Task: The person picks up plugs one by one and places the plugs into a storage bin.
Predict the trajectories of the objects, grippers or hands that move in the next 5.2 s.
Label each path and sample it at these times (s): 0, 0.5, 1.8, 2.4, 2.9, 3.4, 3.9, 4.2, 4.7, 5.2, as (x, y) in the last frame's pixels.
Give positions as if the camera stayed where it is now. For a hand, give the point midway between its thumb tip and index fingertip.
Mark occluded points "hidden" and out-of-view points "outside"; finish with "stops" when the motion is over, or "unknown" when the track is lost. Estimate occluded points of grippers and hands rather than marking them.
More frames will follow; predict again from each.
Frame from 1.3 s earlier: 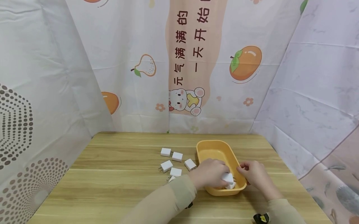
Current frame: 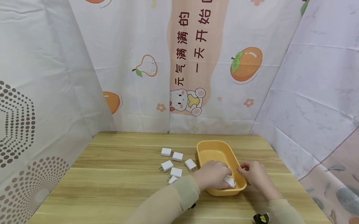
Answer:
left hand: (235, 184) (232, 183) (211, 169) (202, 167) (196, 167) (189, 164) (181, 163) (177, 163) (176, 163) (172, 163)

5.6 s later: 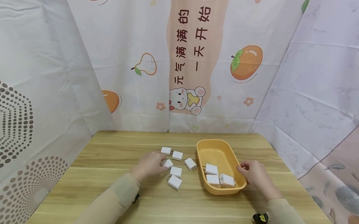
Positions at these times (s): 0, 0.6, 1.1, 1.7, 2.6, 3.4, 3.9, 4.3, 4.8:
white plug: (168, 164) (168, 164) (168, 164) (168, 164) (170, 161) (175, 160) (176, 160) (178, 161) (183, 162)
left hand: (167, 169) (169, 169) (168, 169) (168, 169) (172, 164) (178, 161) (179, 163) (181, 164) (187, 165)

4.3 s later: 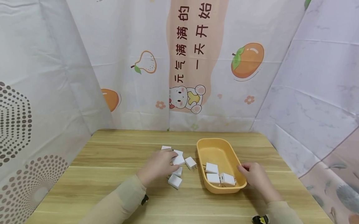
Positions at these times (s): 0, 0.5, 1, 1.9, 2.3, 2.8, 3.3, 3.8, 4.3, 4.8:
white plug: (178, 160) (183, 161) (184, 164) (193, 162) (203, 161) (216, 164) (223, 169) stops
left hand: (181, 163) (187, 164) (187, 167) (196, 164) (206, 162) (218, 167) (224, 172) (224, 171) (223, 170) (207, 157)

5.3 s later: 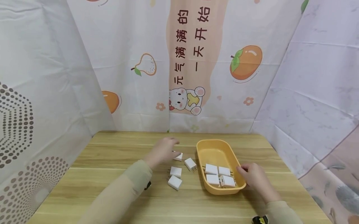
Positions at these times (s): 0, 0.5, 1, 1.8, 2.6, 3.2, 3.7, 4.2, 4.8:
white plug: (166, 151) (166, 151) (166, 151) (167, 152) (168, 151) (168, 151) (167, 151) (168, 142) (177, 142)
left hand: (183, 148) (170, 145) (170, 149) (168, 152) (167, 152) (168, 155) (169, 154) (172, 144) (181, 144)

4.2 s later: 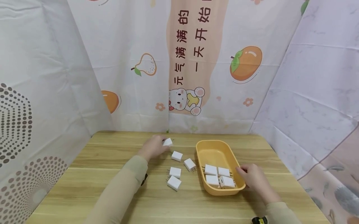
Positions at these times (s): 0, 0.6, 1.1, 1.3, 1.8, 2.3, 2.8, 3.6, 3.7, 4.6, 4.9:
white plug: (168, 142) (176, 142) (182, 145) (183, 146) (189, 150) (197, 152) (204, 154) (206, 157) (206, 157) (209, 160) (209, 160)
left hand: (171, 144) (181, 145) (186, 148) (187, 149) (194, 152) (202, 155) (207, 156) (209, 159) stops

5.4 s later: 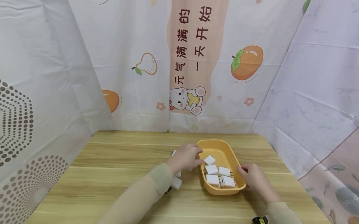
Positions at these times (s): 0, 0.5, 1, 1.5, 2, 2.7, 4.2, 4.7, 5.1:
left hand: (206, 158) (199, 155) (189, 156) (182, 158) (180, 160) (178, 166) (174, 173) stops

